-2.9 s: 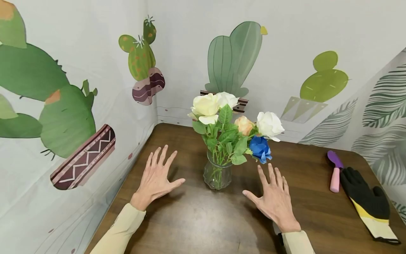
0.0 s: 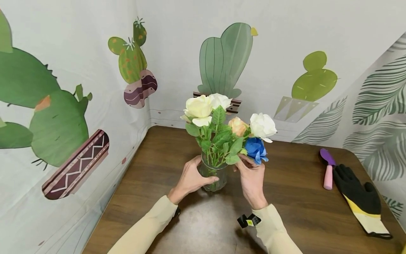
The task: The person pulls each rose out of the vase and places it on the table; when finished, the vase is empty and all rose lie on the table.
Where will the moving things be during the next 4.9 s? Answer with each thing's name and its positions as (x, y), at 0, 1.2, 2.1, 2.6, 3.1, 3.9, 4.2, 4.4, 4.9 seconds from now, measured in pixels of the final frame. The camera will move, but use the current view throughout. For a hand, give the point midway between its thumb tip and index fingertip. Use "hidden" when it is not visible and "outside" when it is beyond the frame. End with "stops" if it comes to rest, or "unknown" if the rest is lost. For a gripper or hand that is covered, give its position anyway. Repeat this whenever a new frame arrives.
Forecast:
blue rose: (255, 149) (290, 150) (361, 156) (402, 158) (379, 145) (320, 147) (310, 151) (305, 152) (296, 153)
right hand: (234, 155) (263, 151) (312, 150) (347, 148) (342, 147) (310, 162) (306, 167) (305, 168) (302, 170)

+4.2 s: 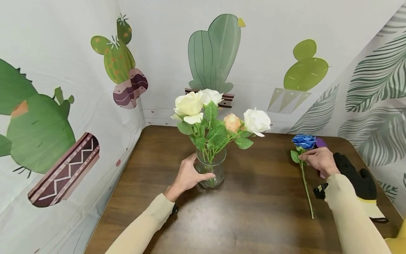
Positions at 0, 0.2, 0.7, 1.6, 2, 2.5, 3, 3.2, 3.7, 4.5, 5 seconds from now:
blue rose: (304, 143) (300, 143) (290, 145) stops
white rose with a pink bud: (257, 121) (257, 121) (257, 121) (257, 121) (257, 121) (257, 121) (257, 121) (257, 121) (257, 121) (258, 122) (271, 115)
right hand: (302, 159) (301, 160) (299, 162) (299, 161) (297, 155) (275, 150) (246, 150) (236, 150) (227, 143) (229, 140) (237, 135)

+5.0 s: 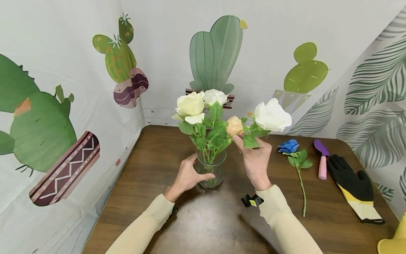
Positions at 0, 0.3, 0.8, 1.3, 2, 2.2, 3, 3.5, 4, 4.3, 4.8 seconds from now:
white rose with a pink bud: (271, 116) (281, 113) (302, 107) (333, 94) (385, 78) (382, 76) (307, 109) (284, 131) (276, 140) (275, 143) (274, 145)
right hand: (237, 136) (242, 132) (253, 126) (270, 120) (301, 116) (305, 122) (293, 145) (286, 160) (282, 169) (281, 170) (281, 173)

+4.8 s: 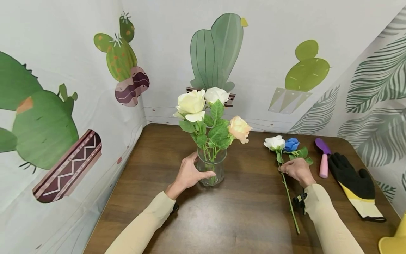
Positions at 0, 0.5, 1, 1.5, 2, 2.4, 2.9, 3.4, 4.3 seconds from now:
right hand: (282, 171) (283, 171) (282, 164) (262, 157) (241, 150) (231, 145) (228, 144) (227, 141) (231, 137)

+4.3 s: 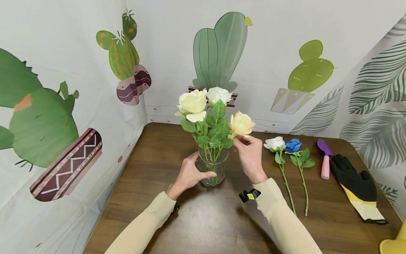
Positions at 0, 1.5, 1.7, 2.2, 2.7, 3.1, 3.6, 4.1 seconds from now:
peach rose: (242, 123) (288, 104) (301, 101) (335, 98) (326, 106) (303, 113) (284, 124) (271, 136)
right hand: (232, 137) (266, 115) (277, 112) (302, 107) (302, 118) (290, 129) (279, 138) (271, 148)

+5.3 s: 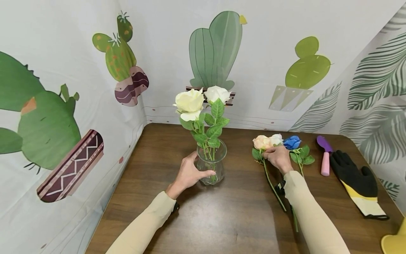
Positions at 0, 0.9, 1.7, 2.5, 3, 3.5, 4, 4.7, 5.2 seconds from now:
white rose: (218, 94) (218, 94) (218, 94) (218, 94) (217, 95) (217, 94) (226, 86) (250, 67) (277, 57)
right hand: (265, 155) (265, 152) (241, 138) (215, 133) (215, 133) (215, 133) (220, 126) (234, 113) (250, 105)

